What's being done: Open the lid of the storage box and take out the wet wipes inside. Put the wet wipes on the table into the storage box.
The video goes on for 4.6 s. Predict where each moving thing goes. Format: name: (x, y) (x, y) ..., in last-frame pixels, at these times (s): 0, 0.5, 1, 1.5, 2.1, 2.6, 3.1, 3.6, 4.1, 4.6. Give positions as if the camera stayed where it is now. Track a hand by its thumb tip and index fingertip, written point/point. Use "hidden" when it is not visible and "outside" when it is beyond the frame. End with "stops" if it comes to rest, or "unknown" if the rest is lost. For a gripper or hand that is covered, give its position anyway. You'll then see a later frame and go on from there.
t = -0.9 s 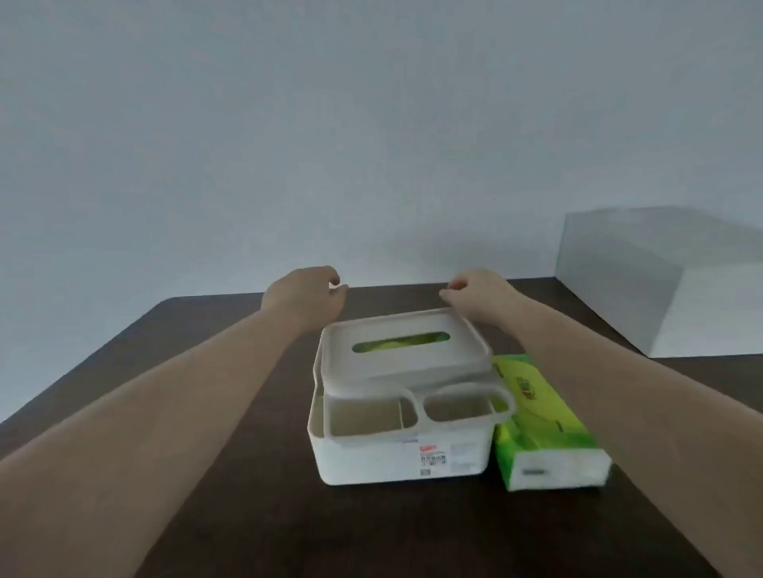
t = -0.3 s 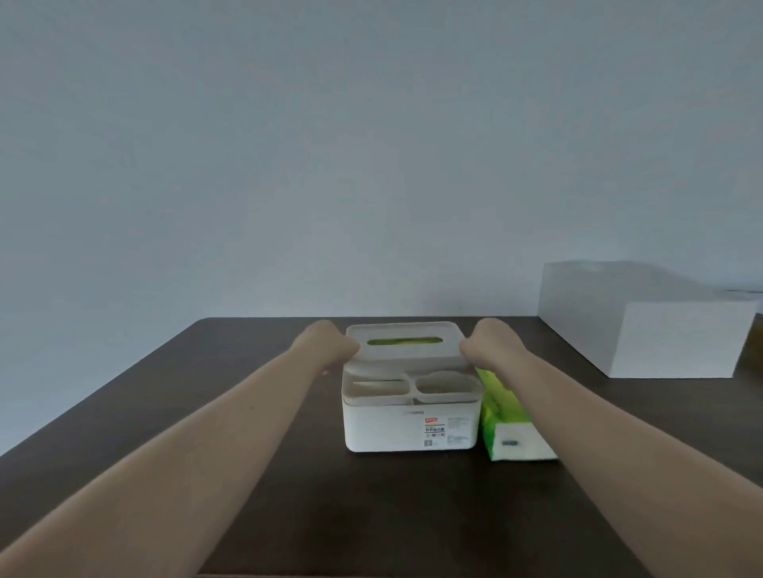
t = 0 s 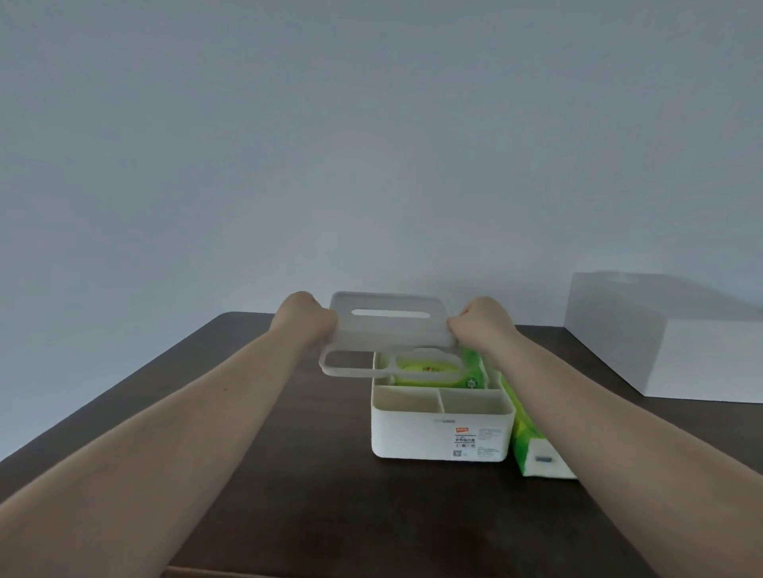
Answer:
white slotted lid: (391, 334) (274, 365) (261, 393) (268, 384) stops
thin green wet wipes pack: (435, 371) (435, 371) (435, 371) (435, 371) (439, 364) (427, 326) (384, 315) (365, 352) (355, 352) (355, 352)
thick green wet wipes pack: (534, 439) (534, 439) (534, 439) (534, 439) (534, 439) (548, 420) (480, 311) (441, 352) (443, 365) (443, 357)
left hand: (321, 319)/(323, 321) (207, 372)/(207, 376) (196, 397)/(195, 400) (260, 355)/(264, 360) (420, 363)/(387, 336) (380, 302)/(389, 300) (342, 319)/(350, 322) (336, 351)/(336, 342) (315, 349)/(319, 346) (234, 373)/(246, 376)
right hand: (457, 328)/(456, 335) (340, 339)/(339, 347) (333, 379)/(328, 386) (358, 328)/(356, 334) (512, 387)/(528, 373) (518, 406)/(526, 359) (467, 320)/(473, 258) (440, 375)/(395, 324) (415, 364)/(404, 343) (310, 347)/(313, 351)

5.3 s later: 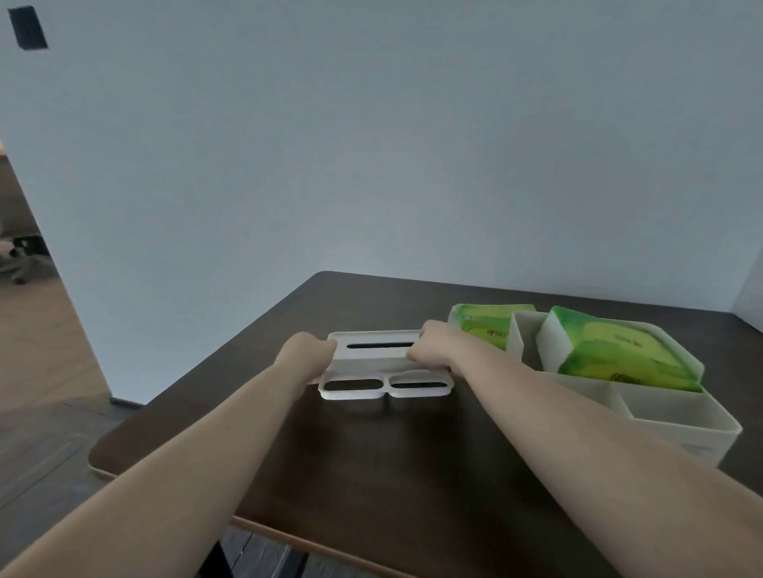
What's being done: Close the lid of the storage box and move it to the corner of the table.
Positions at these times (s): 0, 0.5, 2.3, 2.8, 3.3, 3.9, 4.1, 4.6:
white slotted lid: (381, 361) (451, 298) hidden (617, 360) (622, 361) (640, 368) (650, 372) (706, 341)
white divided storage box: (626, 403) (626, 403) (626, 403) (626, 403) (626, 403) (610, 422) (616, 425) (676, 393)
thick green wet wipes pack: (620, 353) (620, 353) (620, 353) (620, 353) (620, 353) (650, 350) (659, 353) (715, 323)
left hand: (328, 342)/(321, 362) (392, 276)/(373, 282) unknown
right hand: (425, 353)/(424, 360) (487, 269)/(502, 279) unknown

